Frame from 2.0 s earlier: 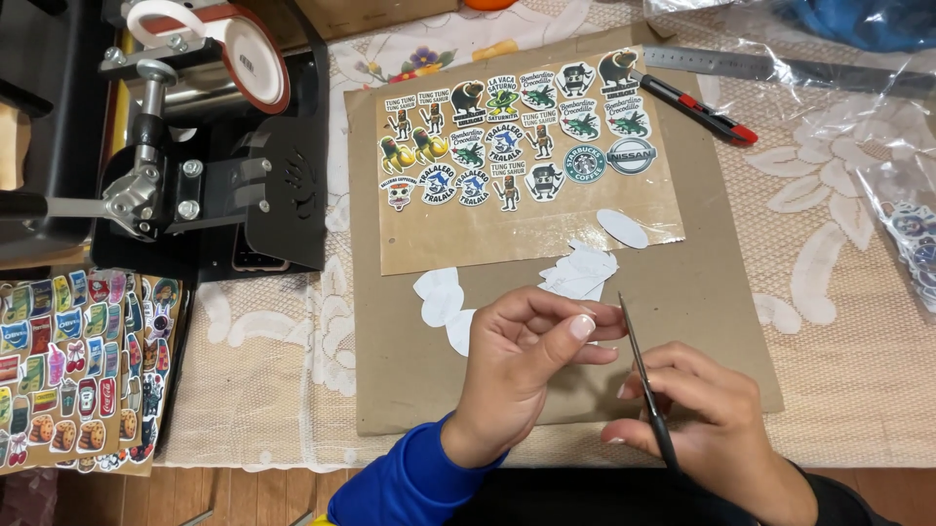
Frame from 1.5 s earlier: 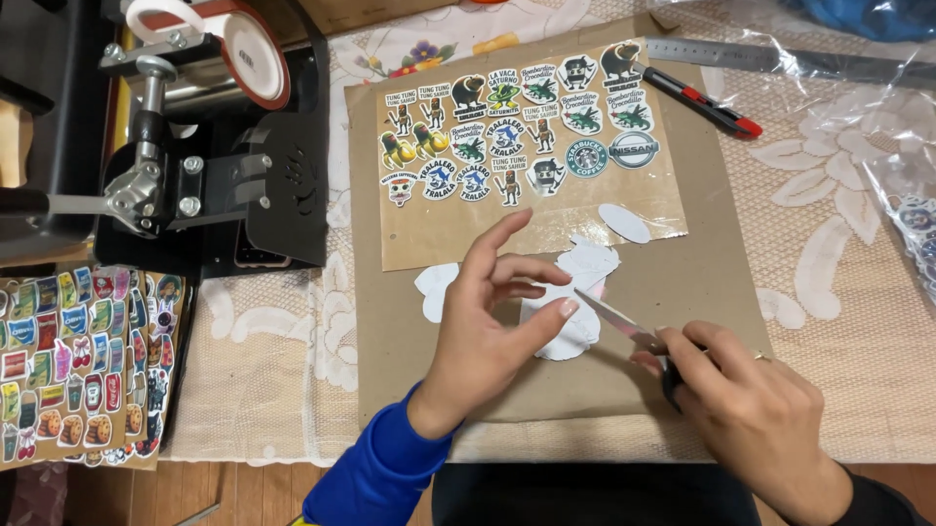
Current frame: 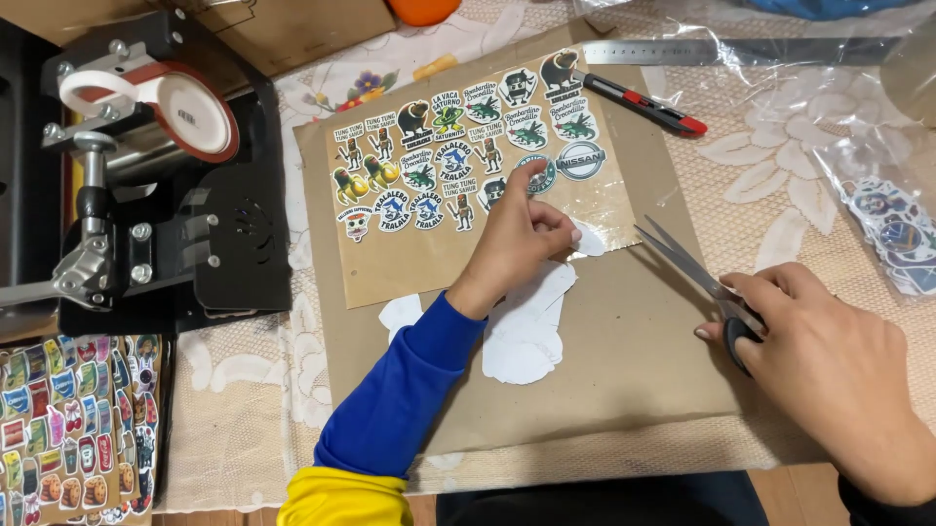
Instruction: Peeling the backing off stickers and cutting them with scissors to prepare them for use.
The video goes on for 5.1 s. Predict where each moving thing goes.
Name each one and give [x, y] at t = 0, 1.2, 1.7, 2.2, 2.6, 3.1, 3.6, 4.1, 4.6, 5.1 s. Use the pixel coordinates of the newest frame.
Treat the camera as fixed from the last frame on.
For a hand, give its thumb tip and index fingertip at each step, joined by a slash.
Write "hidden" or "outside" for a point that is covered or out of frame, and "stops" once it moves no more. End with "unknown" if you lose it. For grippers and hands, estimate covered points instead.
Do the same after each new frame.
black-handled scissors: [720, 294] [648, 301] [648, 301] [648, 301] [648, 301] [678, 276] [703, 316] [725, 267] [713, 342] [491, 463]
white oval sticker: [588, 240] [557, 266] [535, 276] [520, 280] [451, 330] [420, 377] hidden hidden hidden hidden
brown sheet of cartoon and logo stickers: [475, 175] [475, 175] [475, 175] [475, 175] [475, 175] [475, 175] [498, 197] [484, 180] stops
left hand: [578, 232]/[544, 162] [544, 267]/[487, 172] [520, 278]/[465, 198] [531, 288]/[458, 188] [437, 331]/[398, 231] [452, 335]/[456, 324] [487, 371]/[486, 365] [485, 315]/[465, 267] [457, 299]/[453, 268] [458, 363]/[473, 345]
right hand: [707, 329]/[730, 293] [573, 323]/[560, 225] [548, 287]/[537, 248] [548, 298]/[535, 249] [567, 271]/[563, 212] [729, 311]/[715, 267] [740, 343]/[733, 295] [776, 285]/[752, 245] [697, 346]/[717, 305] [509, 472]/[523, 432]

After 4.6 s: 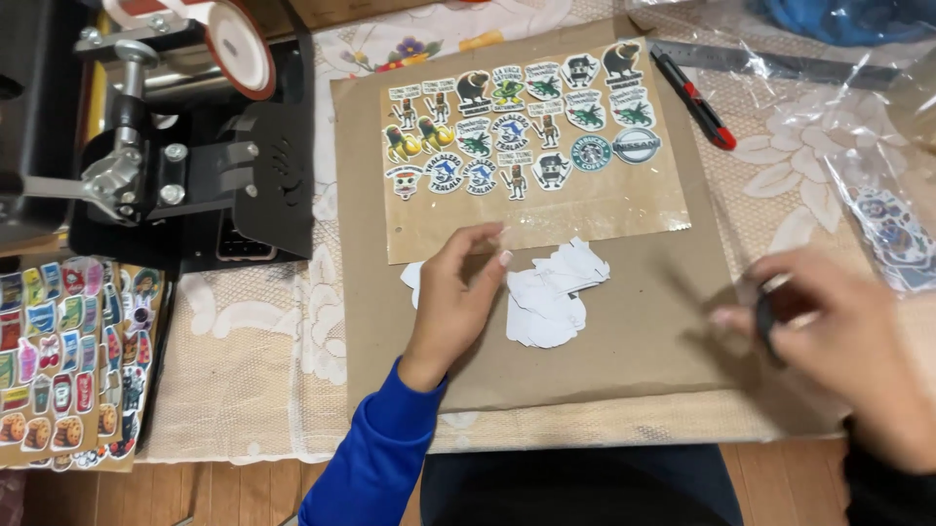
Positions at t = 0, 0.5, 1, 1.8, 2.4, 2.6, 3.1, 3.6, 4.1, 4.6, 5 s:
black-handled scissors: [758, 304] [574, 382] [580, 369] [597, 323] [691, 241] [680, 217] [698, 227] stops
small rounded white paper piece: hidden hidden hidden hidden hidden hidden hidden [583, 259] [585, 264] [598, 244] [581, 240]
left hand: [505, 255]/[501, 227] [528, 299]/[538, 286] [534, 296]/[545, 291] [525, 289]/[489, 210] [501, 261]/[453, 181] [489, 251]/[442, 184] [582, 334]/[551, 243] [587, 360]/[553, 246] [587, 358]/[556, 248] [575, 325]/[538, 234] [525, 311]/[510, 203]
right hand: [720, 324]/[742, 287] [551, 420]/[565, 384] [554, 408]/[570, 374] [623, 321]/[626, 314] [710, 289]/[705, 233] [685, 263]/[676, 232] [588, 282]/[583, 232] [594, 285]/[567, 238] [596, 291]/[578, 247] [605, 240]/[594, 230] [605, 243]/[585, 236]

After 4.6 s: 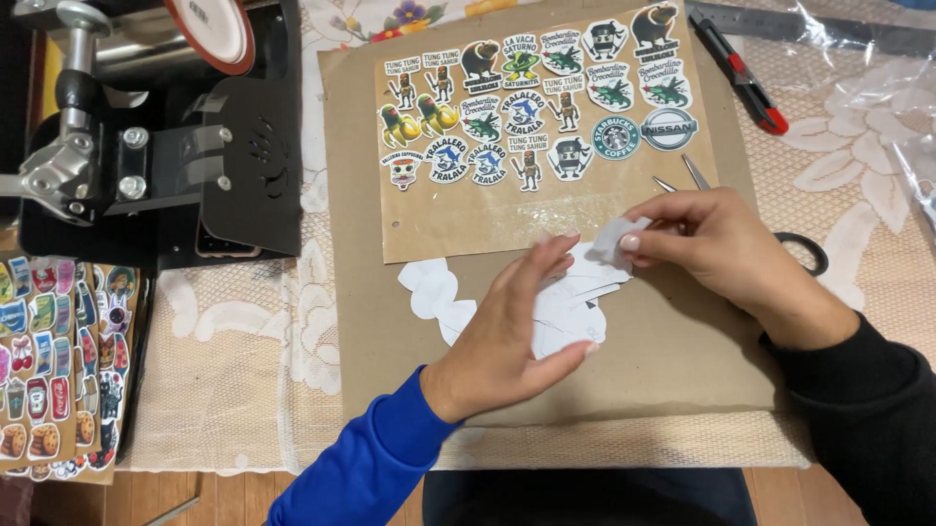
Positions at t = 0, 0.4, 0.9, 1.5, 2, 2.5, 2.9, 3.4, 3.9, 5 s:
small rounded white paper piece: [617, 243] [599, 240] [603, 242] [600, 256] [581, 281] [645, 204] stops
left hand: [591, 340]/[552, 240] [536, 335]/[520, 201] [541, 337]/[524, 204] [574, 325]/[510, 209] [533, 287]/[532, 237] [552, 316]/[580, 304] [557, 305]/[579, 290] [557, 293]/[565, 237] [554, 298]/[561, 235] [533, 274]/[575, 248]
right hand: [626, 239]/[613, 227] [627, 246]/[604, 235] [630, 253]/[612, 236] [621, 262]/[610, 253] [608, 277]/[601, 238] [605, 286]/[598, 262] [599, 292]/[601, 287] [611, 297]/[593, 226] [613, 298]/[588, 229] [617, 319]/[589, 227]

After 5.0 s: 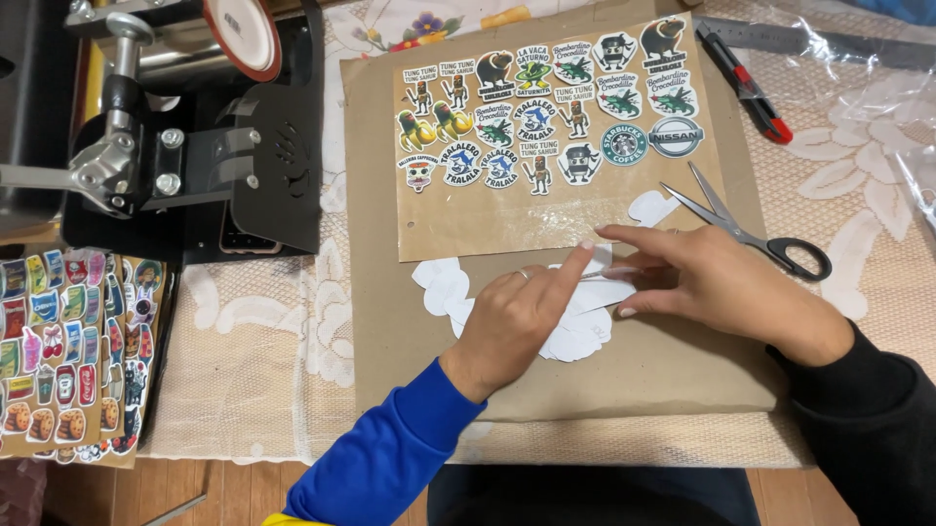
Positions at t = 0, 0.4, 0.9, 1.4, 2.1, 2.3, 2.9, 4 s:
large white sticker cutout with backing: [600, 278] [595, 277] [589, 279] [579, 268] [595, 279] [601, 281] [605, 286] [585, 286]
left hand: [542, 275]/[583, 249] [550, 274]/[561, 240] [563, 296]/[577, 276] [561, 278]/[545, 276] [575, 304]/[612, 281] [582, 306]/[618, 279] [589, 320]/[611, 274] [536, 280]/[543, 279]
right hand: [623, 320]/[596, 230] [617, 273]/[630, 196] [630, 338]/[613, 333] [614, 326]/[622, 312] [605, 306]/[601, 302] [606, 306]/[603, 300] [602, 305]/[604, 296] [687, 223]/[690, 182]

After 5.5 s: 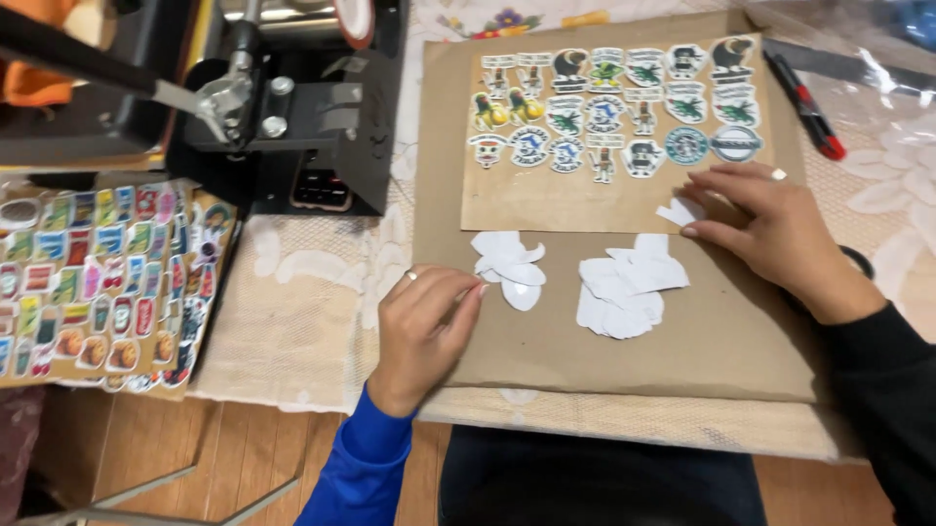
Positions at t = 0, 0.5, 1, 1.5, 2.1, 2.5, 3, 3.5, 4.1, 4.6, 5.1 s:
black-handled scissors: [848, 260] [848, 260] [848, 260] [848, 260] [848, 260] [848, 260] [848, 260] [848, 260] [848, 260] [800, 255] [797, 275]
small rounded white paper piece: [680, 213] [679, 215] [661, 207] hidden hidden hidden hidden hidden hidden hidden hidden
left hand: [480, 283]/[478, 286] [570, 286]/[567, 292] [519, 260]/[517, 263] [148, 245]/[129, 206] [169, 203]/[167, 203] [183, 240]/[185, 246] [589, 293]/[581, 300] [637, 283]/[618, 236] [667, 271]/[658, 271] [649, 277]/[644, 276] [673, 267]/[677, 271]
right hand: [690, 235]/[690, 180] [691, 225]/[680, 202] [657, 219]/[667, 205] [589, 276]/[571, 229] [648, 267]/[629, 241] [705, 249]/[710, 215] [685, 301]/[647, 268] [690, 296]/[696, 292] [701, 298]/[689, 267] [820, 300]/[829, 258] [792, 328]/[800, 267]

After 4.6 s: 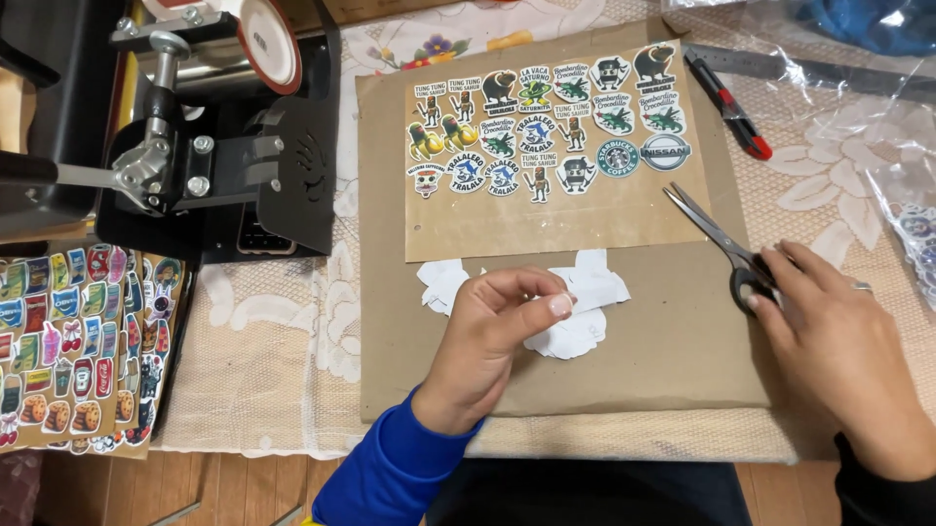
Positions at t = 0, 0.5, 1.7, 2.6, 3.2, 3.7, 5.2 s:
black-handled scissors: [737, 256] [727, 280] [638, 368] [638, 334] [707, 230] stops
large white sticker cutout with backing: [594, 285] [594, 285] [594, 285] [594, 285] [594, 285] [587, 292] [595, 329]
left hand: [566, 304]/[563, 302] [573, 300]/[581, 301] [571, 298]/[573, 297] [555, 281]/[502, 186] [538, 266]/[458, 187] [520, 256]/[449, 185] [556, 326]/[525, 202]
right hand: [758, 300]/[765, 256] [730, 332]/[730, 272] [603, 416]/[630, 359] [657, 337]/[650, 315] [652, 297]/[655, 267] [636, 301]/[616, 284] [669, 303]/[659, 291]

